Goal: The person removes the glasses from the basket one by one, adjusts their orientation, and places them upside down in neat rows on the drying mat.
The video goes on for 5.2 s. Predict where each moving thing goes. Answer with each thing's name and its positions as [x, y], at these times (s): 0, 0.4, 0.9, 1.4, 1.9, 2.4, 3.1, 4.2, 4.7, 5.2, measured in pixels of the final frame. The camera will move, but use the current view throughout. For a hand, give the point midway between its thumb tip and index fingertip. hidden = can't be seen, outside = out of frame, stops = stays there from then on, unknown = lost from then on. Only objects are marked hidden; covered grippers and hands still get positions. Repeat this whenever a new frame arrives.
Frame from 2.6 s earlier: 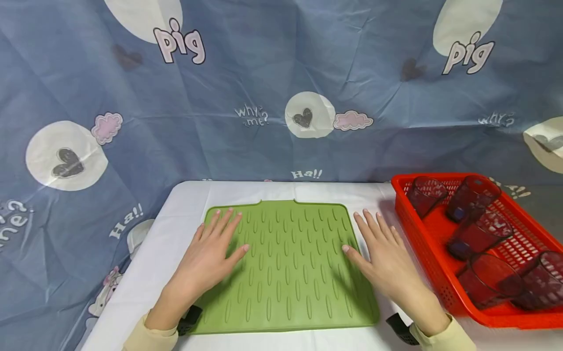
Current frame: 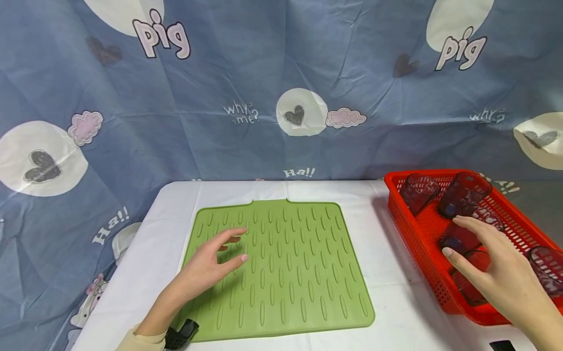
dark translucent glass: [471, 281] [471, 281] [471, 281] [481, 276] [482, 275] [480, 274] [474, 270] [489, 250] [485, 240] [481, 227]
right hand: [441, 237] [459, 238] [464, 248] [461, 259] [464, 265] [461, 262] [460, 255] [487, 229] unknown

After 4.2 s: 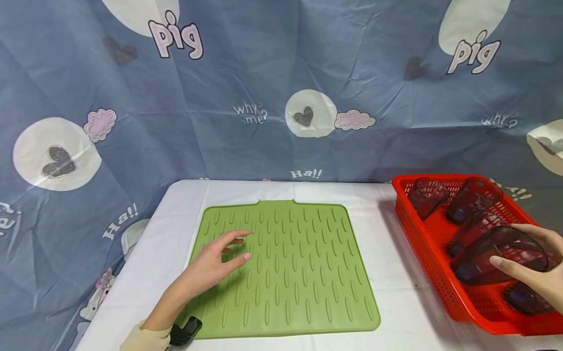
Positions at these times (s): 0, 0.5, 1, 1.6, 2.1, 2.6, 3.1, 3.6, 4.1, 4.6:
dark translucent glass: [501, 255] [498, 244] [495, 233] [452, 223] [428, 219] [403, 218] [386, 223] [369, 229] [350, 238] [330, 250]
left hand: [247, 243] [247, 244] [246, 244] [244, 242] [244, 243] [246, 242] [253, 242] [262, 240] [273, 246] [283, 254]

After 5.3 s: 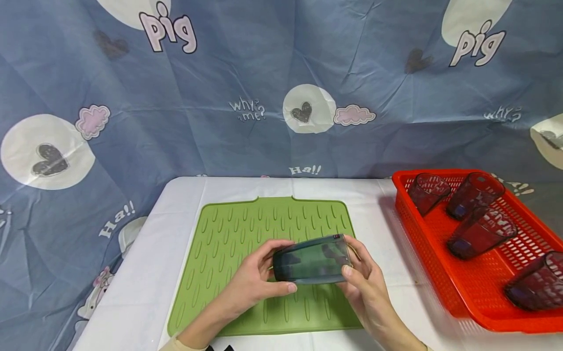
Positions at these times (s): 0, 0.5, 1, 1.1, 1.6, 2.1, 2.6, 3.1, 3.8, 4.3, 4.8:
dark translucent glass: [311, 260] [311, 261] [308, 258] [306, 256] [295, 247] [276, 232] [265, 237] [258, 234] [238, 223] [227, 222] [222, 216]
left hand: [289, 263] [286, 263] [282, 260] [280, 258] [266, 246] [245, 232] [237, 228] [231, 223] [218, 214] [212, 209] [208, 202]
right hand: [335, 251] [334, 252] [339, 246] [342, 244] [356, 236] [362, 233] [361, 233] unknown

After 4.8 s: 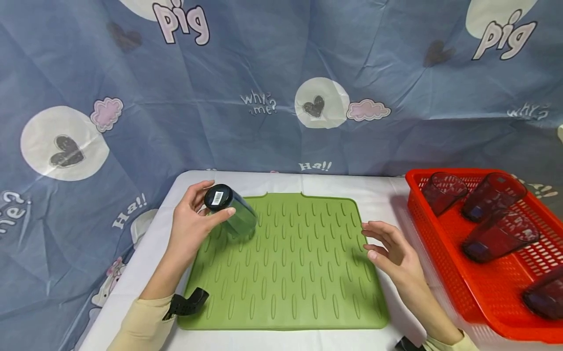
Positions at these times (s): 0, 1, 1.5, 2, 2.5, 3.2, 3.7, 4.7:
left hand: [218, 196] [224, 190] [224, 189] [224, 189] [221, 188] [214, 193] [227, 202] [270, 240]

